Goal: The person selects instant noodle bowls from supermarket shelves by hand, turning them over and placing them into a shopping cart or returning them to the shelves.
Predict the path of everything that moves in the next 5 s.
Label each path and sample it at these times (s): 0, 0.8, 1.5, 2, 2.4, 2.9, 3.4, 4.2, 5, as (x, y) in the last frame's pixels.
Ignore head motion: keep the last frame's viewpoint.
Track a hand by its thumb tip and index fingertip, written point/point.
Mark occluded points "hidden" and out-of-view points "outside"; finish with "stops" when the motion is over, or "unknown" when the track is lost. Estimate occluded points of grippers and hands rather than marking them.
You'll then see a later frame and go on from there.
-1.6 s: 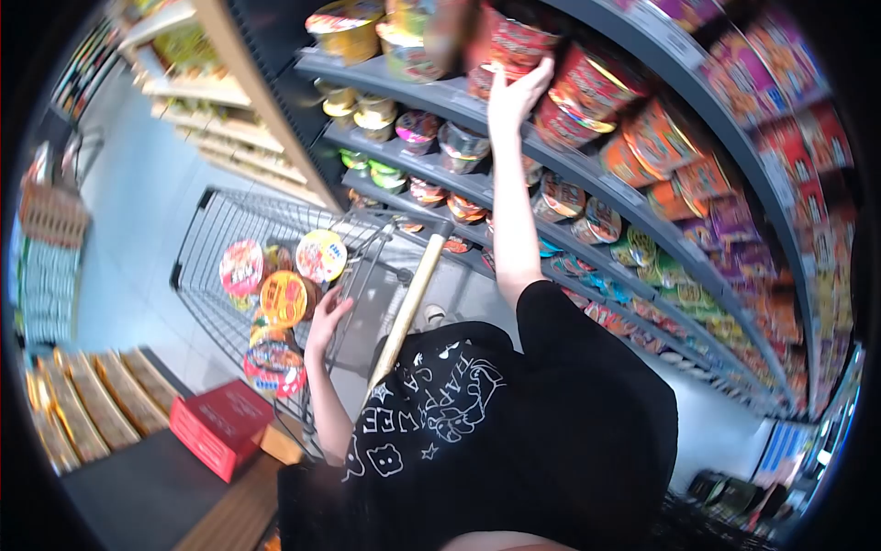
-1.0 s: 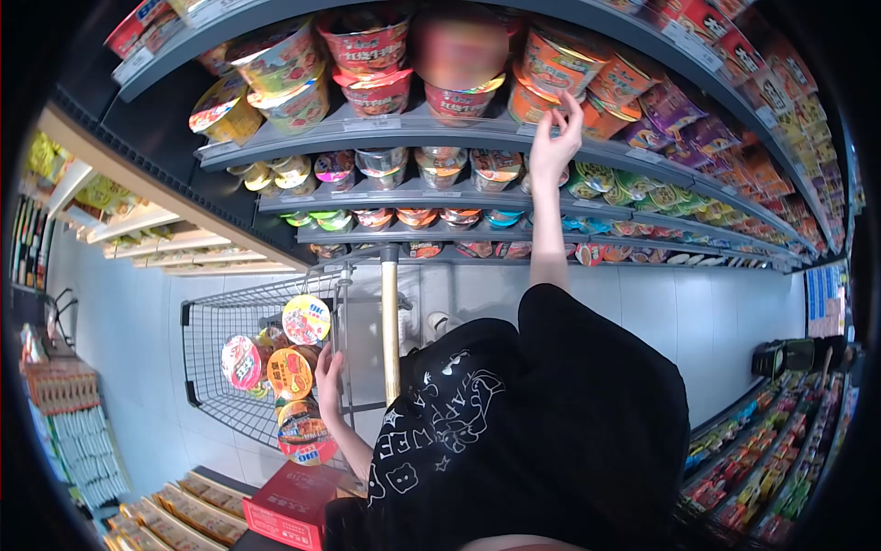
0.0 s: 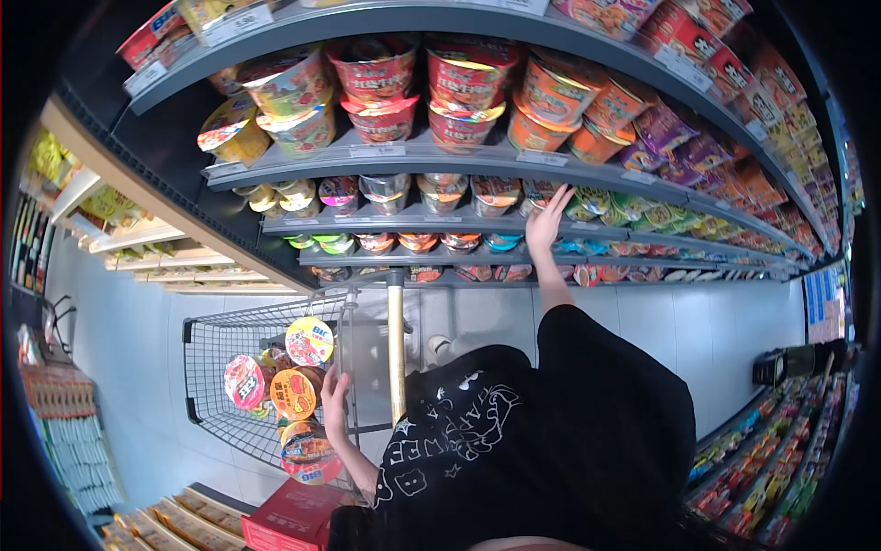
wire shopping cart: (275, 379) (271, 412) (279, 396) (285, 391) (288, 388) (301, 391) (309, 406) (301, 397) (311, 383)
left hand: (345, 376)/(336, 365) (344, 375)/(334, 365) (293, 466)/(280, 472) (311, 468)/(310, 476) (319, 471)/(323, 477) (339, 466)/(332, 472) (349, 469)/(349, 480) (350, 470)/(343, 475) (354, 466)/(354, 464)
right hand: (533, 218)/(554, 199) (344, 229)/(333, 215) (338, 391)/(322, 381) (344, 394)/(329, 384) (352, 397)/(342, 388) (369, 396)/(361, 390) (382, 402)/(361, 395) (381, 402)/(366, 396) (380, 398)/(377, 392)

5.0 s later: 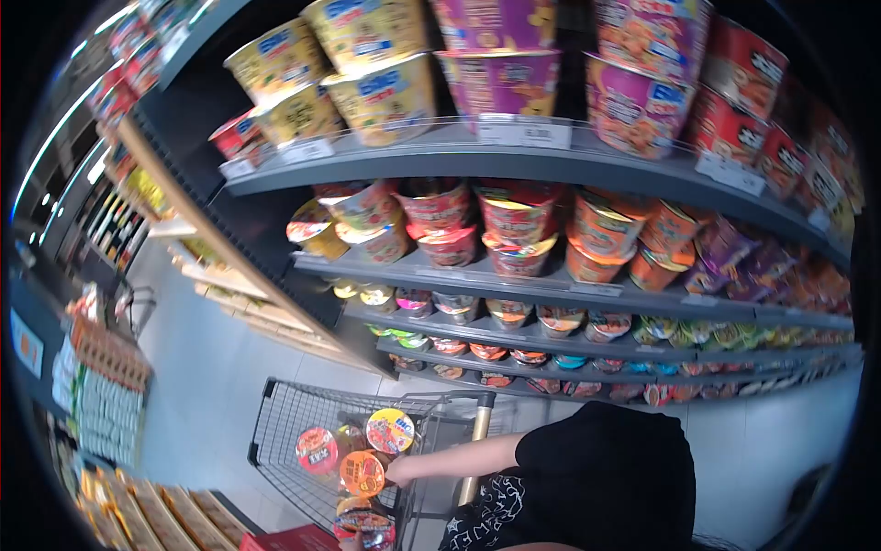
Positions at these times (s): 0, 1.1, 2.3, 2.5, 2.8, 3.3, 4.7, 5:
red instant noodle bowl with white lettering: (745, 66) (745, 66) (724, 46) (746, 52) (783, 210) (564, 452) (487, 452) (483, 451)
wire shopping cart: (347, 455) (356, 457) (399, 484) (405, 486) (421, 494) (395, 482) stops
left hand: (355, 529)/(357, 529) (349, 497)/(333, 496) (510, 492)/(493, 480) (515, 493)/(498, 481) (533, 496)/(516, 484) (517, 483)/(523, 457) (442, 476)/(449, 458) (452, 478)/(447, 457)
right hand: (404, 485)/(404, 479) (412, 484)/(405, 482) (741, 67)/(746, 44) (750, 84)/(786, 74) (788, 254)/(798, 223) (596, 479)/(585, 436) (520, 453)/(508, 417) (510, 445)/(496, 413)

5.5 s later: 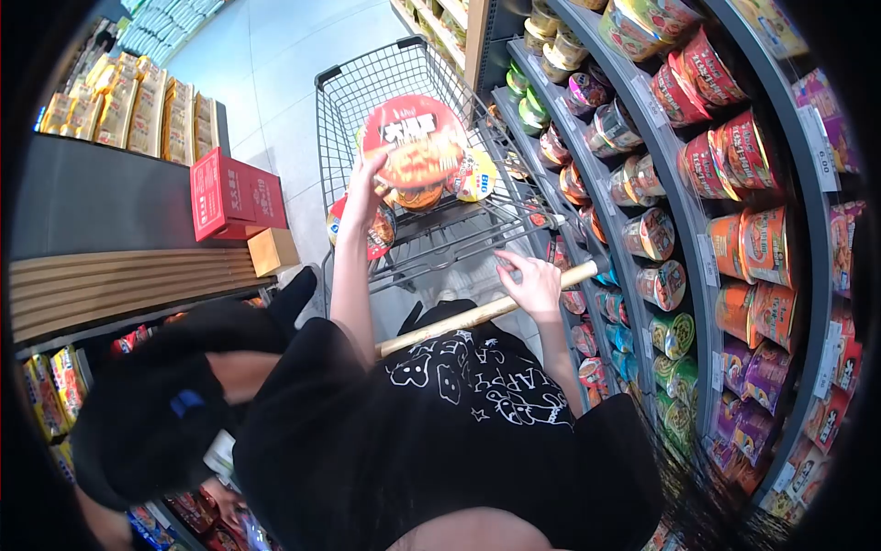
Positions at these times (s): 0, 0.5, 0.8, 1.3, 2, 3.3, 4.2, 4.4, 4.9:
red instant noodle bowl with white lettering: (412, 145) (467, 145) (472, 167) hidden hidden hidden hidden hidden (618, 522)
wire shopping cart: (406, 163) (403, 160) (402, 162) (405, 160) (420, 211) (489, 303) (519, 360) (519, 368) (524, 383)
left hand: (386, 154)/(388, 144) (462, 154)/(459, 151) (464, 182)/(450, 177) unknown
right hand: (504, 269)/(504, 253) (495, 266)/(495, 263) (502, 260)/(502, 255) (506, 265)/(507, 256) (490, 330)/(501, 320) (548, 399)/(551, 390) (576, 438)/(581, 431) (578, 443)/(583, 432) (584, 446)/(588, 435)

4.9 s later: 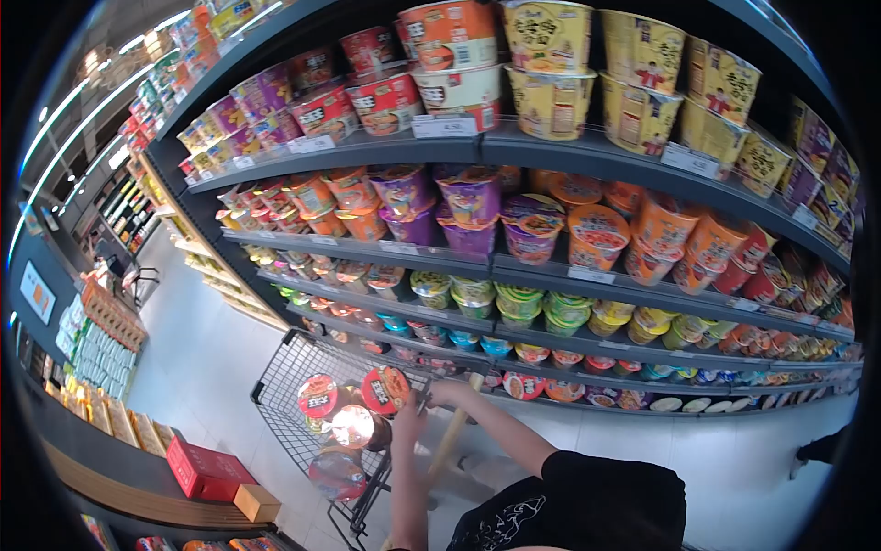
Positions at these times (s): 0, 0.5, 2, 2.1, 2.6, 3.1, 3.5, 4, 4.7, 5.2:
red instant noodle bowl with white lettering: (387, 390) (418, 391) (431, 366) stops
yellow chicken soup noodle bowl: (548, 36) (548, 36) (396, 384) (399, 383) (388, 371) (397, 364) (399, 367) (400, 367) (387, 358) (389, 359)
wire shopping cart: (339, 410) (360, 404) stops
left hand: (426, 407)/(414, 391) (435, 408)/(428, 401) (355, 406)/(364, 403) (357, 405)/(365, 403) (363, 404)/(361, 398) (385, 397)/(365, 385) (388, 397)/(365, 386) (387, 397)/(366, 386) (360, 397)/(358, 385) (358, 395)/(370, 390)
right hand: (427, 408)/(431, 400) (447, 325)/(450, 317) (394, 409)/(389, 366) (398, 410)/(389, 370) (403, 367)/(391, 364) (402, 347)/(394, 353) (405, 348)/(398, 355) (406, 347)/(400, 353) (399, 347)/(385, 335) (397, 343)/(389, 341)

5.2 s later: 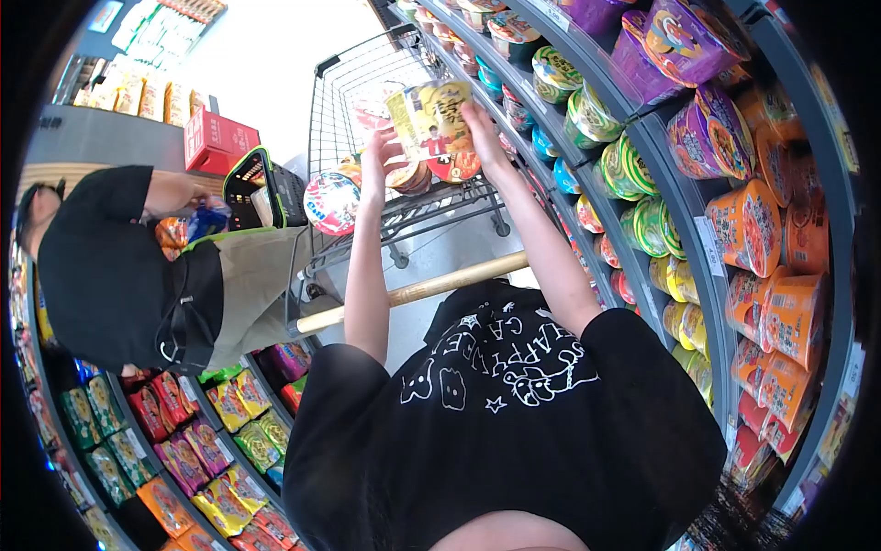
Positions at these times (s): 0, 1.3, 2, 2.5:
yellow chicken soup noodle bowl: (431, 120) (375, 149) (378, 148) (390, 162)
wire shopping cart: (385, 138) (381, 146) (398, 124) (426, 132)
left hand: (379, 133)/(400, 133) (394, 176)/(395, 152) (384, 168)/(386, 164) (440, 224)/(452, 217)
right hand: (465, 104)/(459, 94) (452, 190)/(456, 176) (445, 190)/(454, 173) (457, 241)/(458, 208)

